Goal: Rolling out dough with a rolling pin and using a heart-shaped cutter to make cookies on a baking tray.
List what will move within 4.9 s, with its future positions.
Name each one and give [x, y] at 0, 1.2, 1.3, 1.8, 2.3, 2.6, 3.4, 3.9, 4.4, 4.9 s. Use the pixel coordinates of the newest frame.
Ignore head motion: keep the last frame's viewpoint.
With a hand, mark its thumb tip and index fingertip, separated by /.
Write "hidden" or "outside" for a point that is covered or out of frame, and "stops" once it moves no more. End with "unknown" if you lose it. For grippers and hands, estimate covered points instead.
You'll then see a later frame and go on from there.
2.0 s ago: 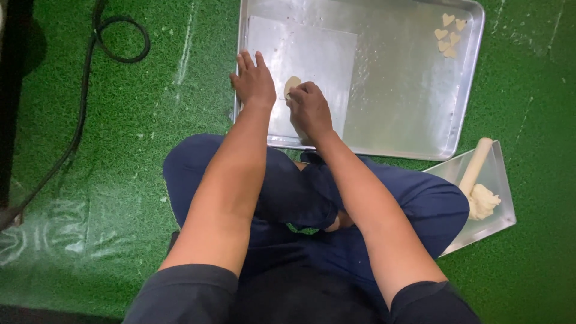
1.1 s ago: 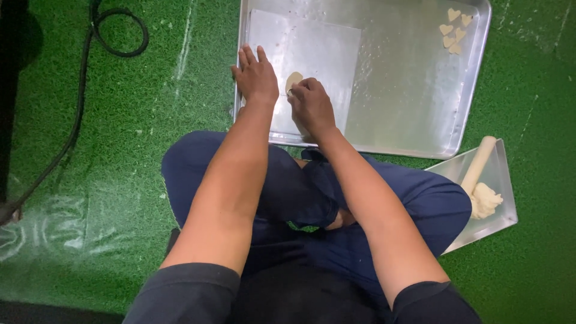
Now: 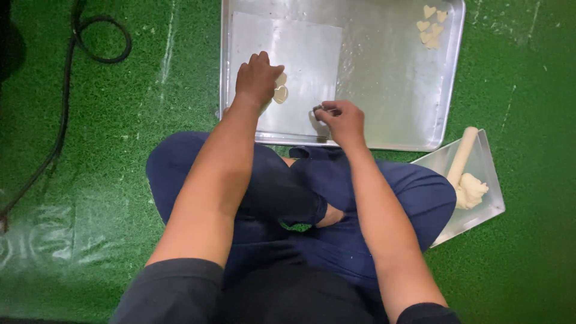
small dough scrap: [282, 79] [284, 89] [285, 90] [284, 93] [278, 73] [274, 58] hidden hidden hidden hidden
left hand: [270, 77]/[275, 70] [277, 87]/[278, 84] [280, 87]/[282, 84] [278, 92]/[277, 93] [272, 85]/[261, 82] [258, 64]/[268, 55] [255, 47]/[270, 25] stops
right hand: [318, 115]/[324, 107] [307, 118]/[311, 108] [306, 117]/[311, 108] [308, 116]/[312, 107] [306, 117]/[310, 107] [304, 121]/[307, 106] [294, 101]/[290, 95] [292, 100]/[289, 90] [292, 95]/[290, 95] [288, 96]/[288, 98]

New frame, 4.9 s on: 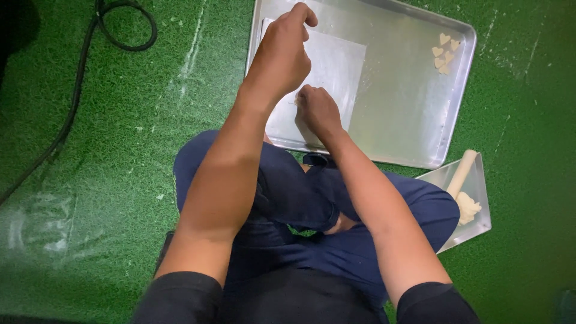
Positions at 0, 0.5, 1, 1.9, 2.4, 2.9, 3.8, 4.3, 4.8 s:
heart-shaped dough piece: [297, 101] [297, 102] [300, 97] [351, 103] [350, 101] [352, 97] [423, 76] [423, 30] [427, 29]
left hand: [287, 49]/[309, 25] [287, 50]/[309, 25] [289, 50]/[308, 34] [343, 103]/[339, 97] [341, 98]/[340, 93] [344, 103]/[345, 90] [350, 90]/[347, 69] [354, 79]/[351, 63] [356, 73]/[351, 59]
right hand: [302, 100]/[302, 101] [302, 98]/[303, 98] [310, 87]/[306, 90] [346, 109]/[355, 93] [346, 108]/[357, 92] [353, 101]/[363, 89] [426, 77]/[432, 71] [426, 30]/[433, 25] [427, 27]/[442, 23]

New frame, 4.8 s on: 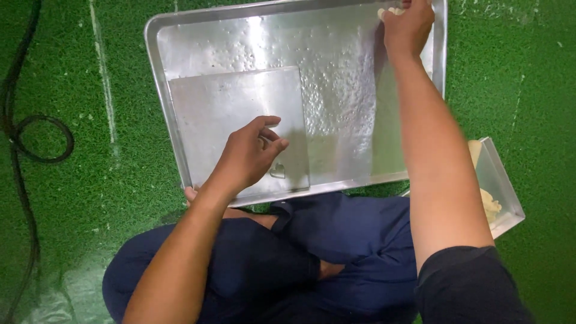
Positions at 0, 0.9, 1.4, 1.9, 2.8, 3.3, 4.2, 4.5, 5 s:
small square metal pan: [469, 196] [469, 196] [469, 196] [469, 196] [469, 196] [469, 196] [466, 218] stops
wooden rolling pin: [473, 157] [473, 157] [473, 157] [473, 157] [473, 157] [473, 157] [454, 226] [398, 187] [398, 187]
large lump of dough: [489, 206] [489, 206] [489, 206] [489, 206] [470, 213] [473, 214] [458, 197] stops
heart-shaped dough piece: [384, 14] [383, 29] stops
small dough scrap: hidden [272, 155] [333, 207] [500, 212] hidden hidden hidden hidden hidden
left hand: [282, 145]/[278, 123] [269, 160]/[270, 134] [314, 234]/[307, 178] [259, 247]/[241, 200] [272, 246]/[257, 204] [270, 240]/[254, 198] [273, 253]/[252, 210] [271, 247]/[251, 205] [270, 243]/[251, 204]
right hand: [384, 12]/[401, 0] [301, 147]/[299, 124] [334, 199]/[323, 193] [490, 205]/[502, 204] [476, 203]/[482, 204] [459, 202]/[495, 191] [459, 192]/[464, 185] [449, 197]/[470, 187] [451, 182]/[467, 191]

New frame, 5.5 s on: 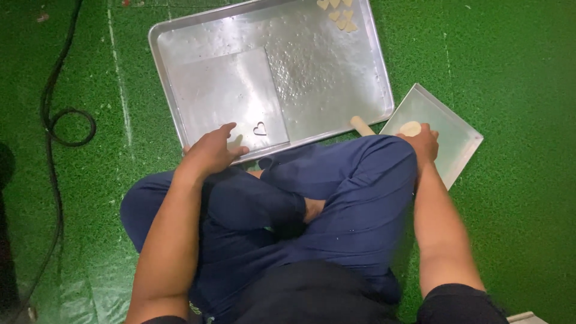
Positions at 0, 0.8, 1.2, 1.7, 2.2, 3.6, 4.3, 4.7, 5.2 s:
small square metal pan: [428, 142] [412, 168] stops
wooden rolling pin: [364, 130] [364, 130] [364, 130] [371, 133] [426, 160] [426, 174] stops
large lump of dough: [412, 133] [420, 111] [360, 92] stops
left hand: [245, 149]/[231, 125] [244, 148]/[230, 125] [245, 149]/[231, 127] [242, 149]/[229, 126] [245, 148]/[230, 123] [197, 112]/[180, 112] [190, 114]/[175, 103] [186, 114]/[176, 104] [193, 112]/[175, 102]
right hand: [399, 134]/[420, 127] [435, 96]/[423, 93] [354, 87]/[373, 74] [355, 135]/[383, 119] [410, 129]/[425, 133] [367, 105]/[384, 93] [381, 106]/[397, 100] [380, 105]/[394, 100] [381, 104]/[389, 103]

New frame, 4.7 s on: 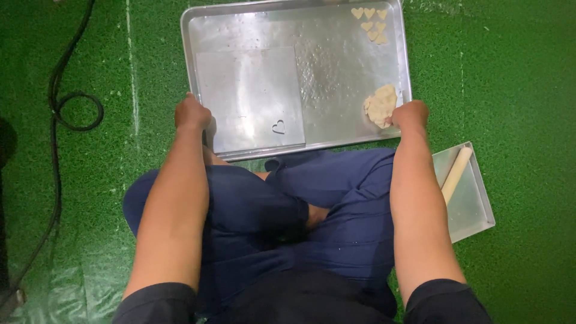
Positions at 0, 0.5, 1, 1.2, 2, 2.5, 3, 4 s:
flat square metal plate: [250, 99] [250, 99] [250, 99] [250, 99] [250, 99] [254, 102] [251, 99] [85, 121]
left hand: [199, 109]/[189, 98] [206, 108]/[188, 95] [224, 120]/[186, 91] [223, 120]/[189, 88] [228, 113]/[190, 91] [227, 104]/[193, 92] [220, 99]/[200, 99] [34, 143]/[35, 144]
right hand: [391, 120]/[404, 116] [392, 119]/[400, 119] [389, 117]/[402, 118] [390, 118]/[399, 119] [282, 140]/[290, 107] [283, 130]/[282, 114] [289, 123]/[288, 112] [280, 133]/[280, 121]

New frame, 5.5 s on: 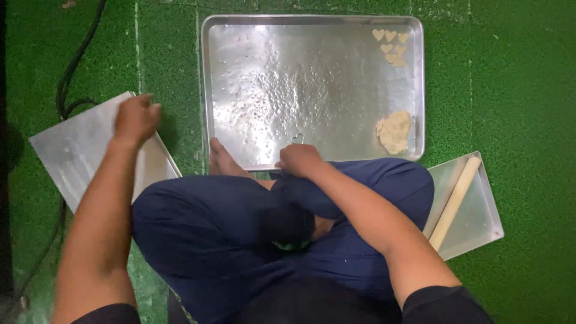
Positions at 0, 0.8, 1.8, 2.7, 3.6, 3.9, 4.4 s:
large lump of dough: [393, 131] [393, 131] [393, 131] [393, 131] [407, 102] [354, 108] [353, 105]
left hand: [155, 107]/[153, 101] [203, 74]/[191, 84] [192, 71]/[180, 72] [252, 141]/[236, 114] [248, 132]/[231, 110] [250, 135]/[234, 114] [251, 136]/[235, 114]
right hand: [280, 163]/[288, 160] [408, 80]/[435, 75] [451, 86]/[461, 82] [415, 153]/[426, 143] [420, 103]/[426, 96] [358, 124]/[365, 115] [360, 125]/[368, 112]

